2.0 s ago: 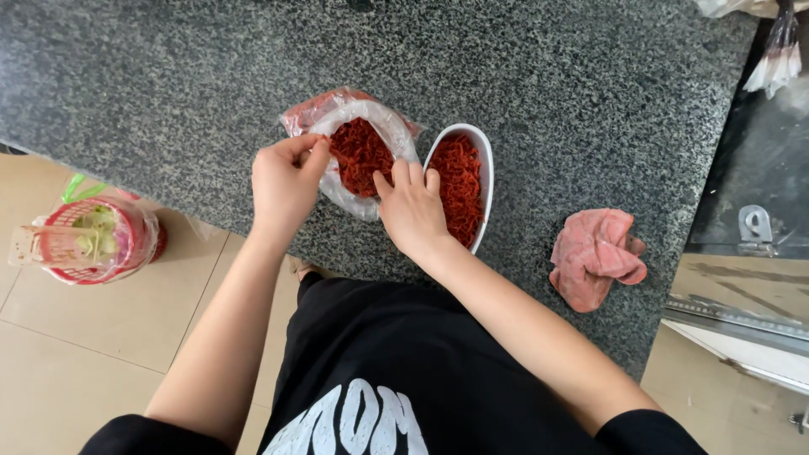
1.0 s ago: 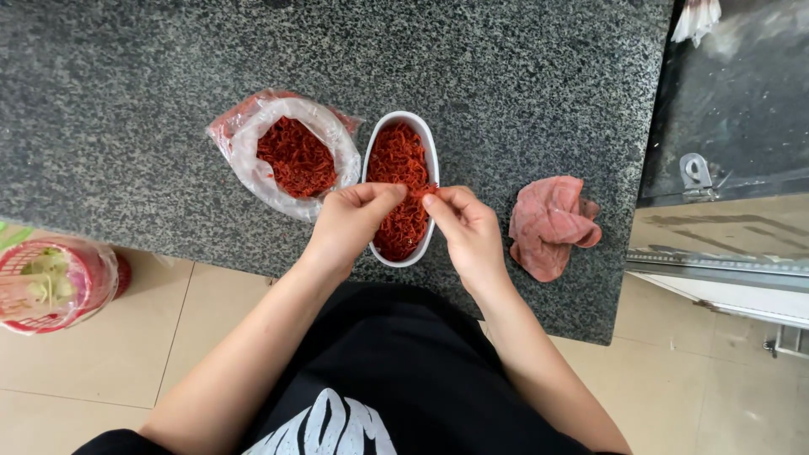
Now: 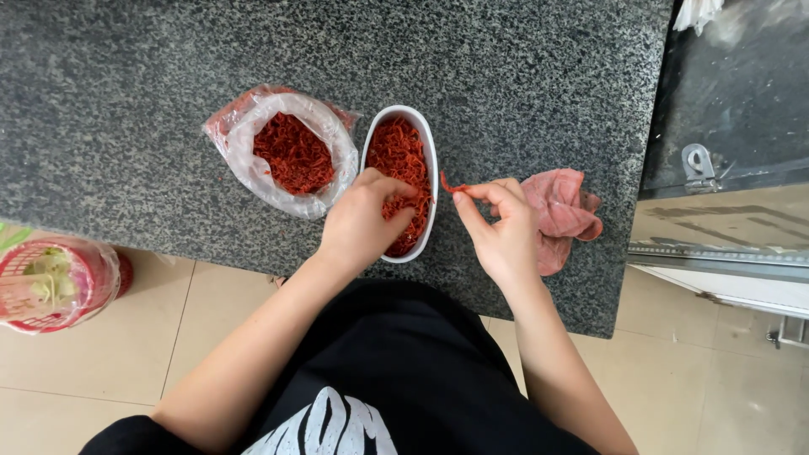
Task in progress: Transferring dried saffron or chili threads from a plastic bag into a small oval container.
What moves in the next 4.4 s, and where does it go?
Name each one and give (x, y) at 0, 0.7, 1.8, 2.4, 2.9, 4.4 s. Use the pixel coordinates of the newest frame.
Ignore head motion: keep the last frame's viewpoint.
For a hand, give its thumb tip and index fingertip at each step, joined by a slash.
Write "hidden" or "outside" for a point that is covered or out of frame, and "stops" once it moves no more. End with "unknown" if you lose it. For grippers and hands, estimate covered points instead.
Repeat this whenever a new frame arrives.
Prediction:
pinch of dried red chili strips: (450, 187) (437, 197) (417, 184) (425, 189) (410, 186) (449, 182)
left hand: (412, 209)/(407, 198) (420, 199)/(417, 194) (410, 189)/(406, 181) (418, 192)/(418, 192) (399, 187)/(401, 185) (416, 193)/(408, 194)
right hand: (458, 198)/(466, 193) (444, 205)/(446, 199) (419, 194)/(427, 190) (430, 197)/(434, 194) (416, 197)/(423, 186) (462, 183)/(456, 180)

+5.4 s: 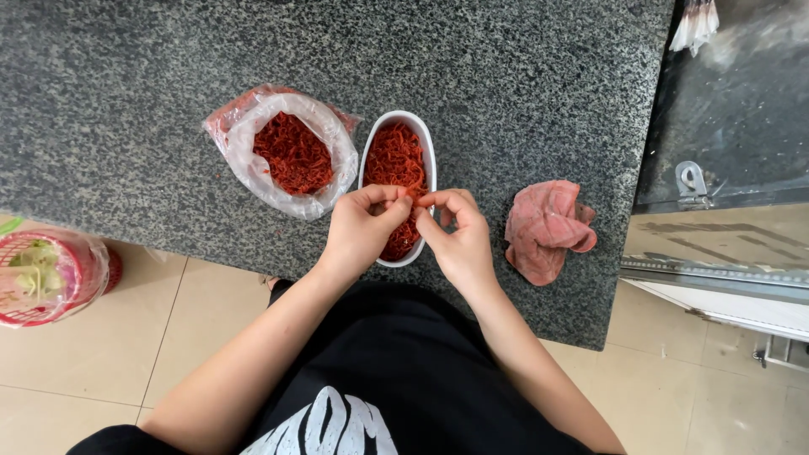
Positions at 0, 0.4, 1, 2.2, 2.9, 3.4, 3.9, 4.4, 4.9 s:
pinch of dried red chili strips: (415, 197) (422, 195) (420, 198) (404, 195) (406, 197) (399, 199) (406, 203) (399, 196) hidden
left hand: (407, 201)/(410, 198) (411, 208)/(413, 199) (410, 212)/(403, 207) (397, 202)/(405, 208) (396, 204)/(397, 217) (392, 205)/(394, 206) (398, 213)/(395, 211) (377, 193)/(379, 192) (384, 223)/(387, 218)
right hand: (417, 214)/(421, 208) (424, 206)/(431, 202) (421, 213)/(424, 206) (418, 198)/(414, 198) (420, 196)/(416, 193) (410, 209)/(404, 201) (416, 201)/(414, 201) (415, 207)/(416, 202) (413, 216)/(409, 206)

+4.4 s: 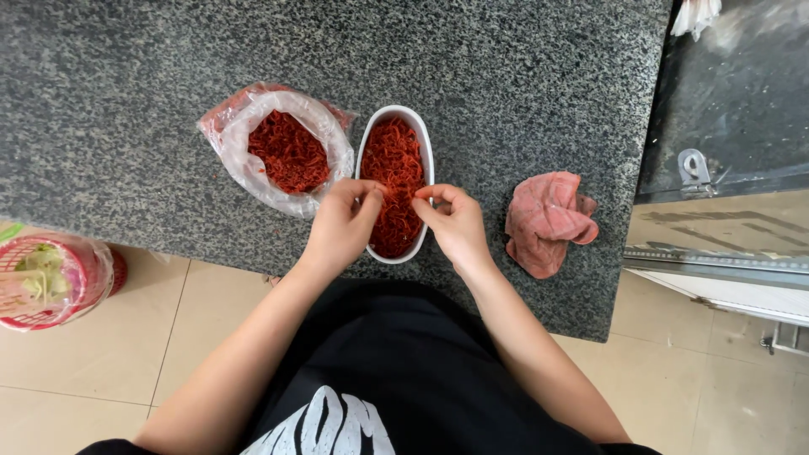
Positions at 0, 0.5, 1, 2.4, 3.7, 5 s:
pinch of dried red chili strips: hidden hidden hidden (260, 166) (385, 198) (396, 194)
left hand: (377, 191)/(379, 191) (385, 221)/(388, 216) (308, 168)/(308, 159) (267, 174)/(257, 171) (373, 190)/(375, 208) (392, 202)/(385, 197)
right hand: (416, 204)/(417, 199) (414, 213)/(410, 203) (419, 211)/(418, 197) (322, 194)/(329, 179) (398, 212)/(407, 210) (402, 199)/(402, 196)

